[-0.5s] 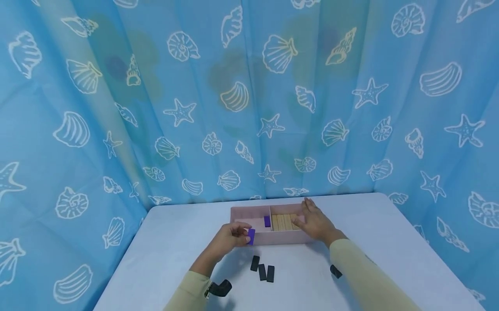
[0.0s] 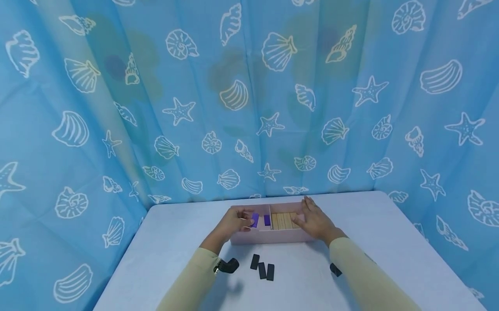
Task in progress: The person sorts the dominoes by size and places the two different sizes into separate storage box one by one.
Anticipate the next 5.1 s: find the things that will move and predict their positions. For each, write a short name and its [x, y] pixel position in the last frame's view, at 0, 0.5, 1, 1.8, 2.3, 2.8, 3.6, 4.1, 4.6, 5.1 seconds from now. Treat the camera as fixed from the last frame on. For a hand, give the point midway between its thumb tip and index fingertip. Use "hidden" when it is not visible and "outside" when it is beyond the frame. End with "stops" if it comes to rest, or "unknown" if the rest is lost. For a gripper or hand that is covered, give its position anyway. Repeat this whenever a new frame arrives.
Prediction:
left hand: [258, 213] [260, 211] [262, 216] [258, 213] [259, 212] [261, 216] [263, 214] [262, 214] [260, 218] [259, 231]

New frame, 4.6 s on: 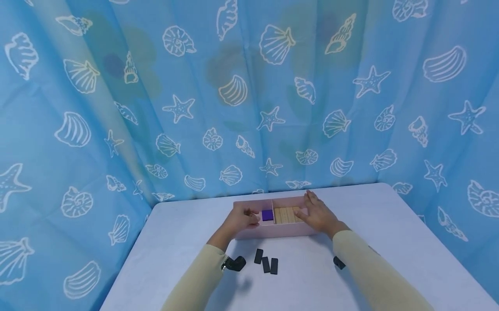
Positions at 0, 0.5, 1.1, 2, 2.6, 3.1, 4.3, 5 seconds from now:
left hand: [263, 213] [262, 226] [261, 237] [263, 249] [263, 251] [262, 248] [259, 241] [259, 242]

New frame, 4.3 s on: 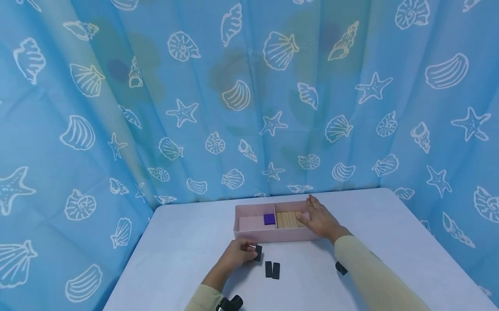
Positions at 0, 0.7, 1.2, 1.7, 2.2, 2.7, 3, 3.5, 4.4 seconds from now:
black domino: [258, 253] [258, 254] [257, 249] [251, 234] [254, 221] [255, 217] [258, 211] [259, 212] [268, 222]
left hand: [261, 245] [261, 246] [260, 241] [254, 228] [256, 216] [257, 211] [259, 207] [261, 208] [265, 214]

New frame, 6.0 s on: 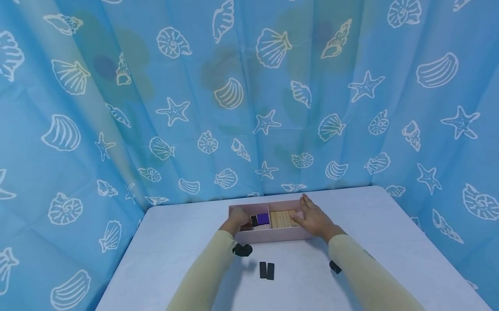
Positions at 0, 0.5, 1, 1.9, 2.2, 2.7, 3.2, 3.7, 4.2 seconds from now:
left hand: [249, 213] [253, 212] [254, 212] [256, 211] [256, 211] [257, 212] [258, 224] [261, 245] [262, 255]

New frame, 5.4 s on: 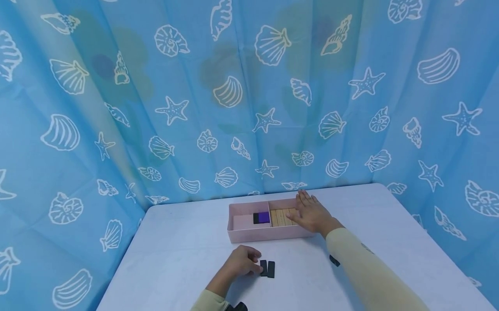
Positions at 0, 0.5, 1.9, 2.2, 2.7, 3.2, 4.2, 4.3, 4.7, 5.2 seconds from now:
black domino: [264, 268] [263, 267] [264, 268] [265, 267] [260, 255] [253, 237] [246, 217] [247, 216] [248, 213] [253, 218]
left hand: [265, 259] [265, 260] [266, 261] [267, 257] [263, 244] [257, 229] [250, 210] [250, 210] [251, 208] [253, 212]

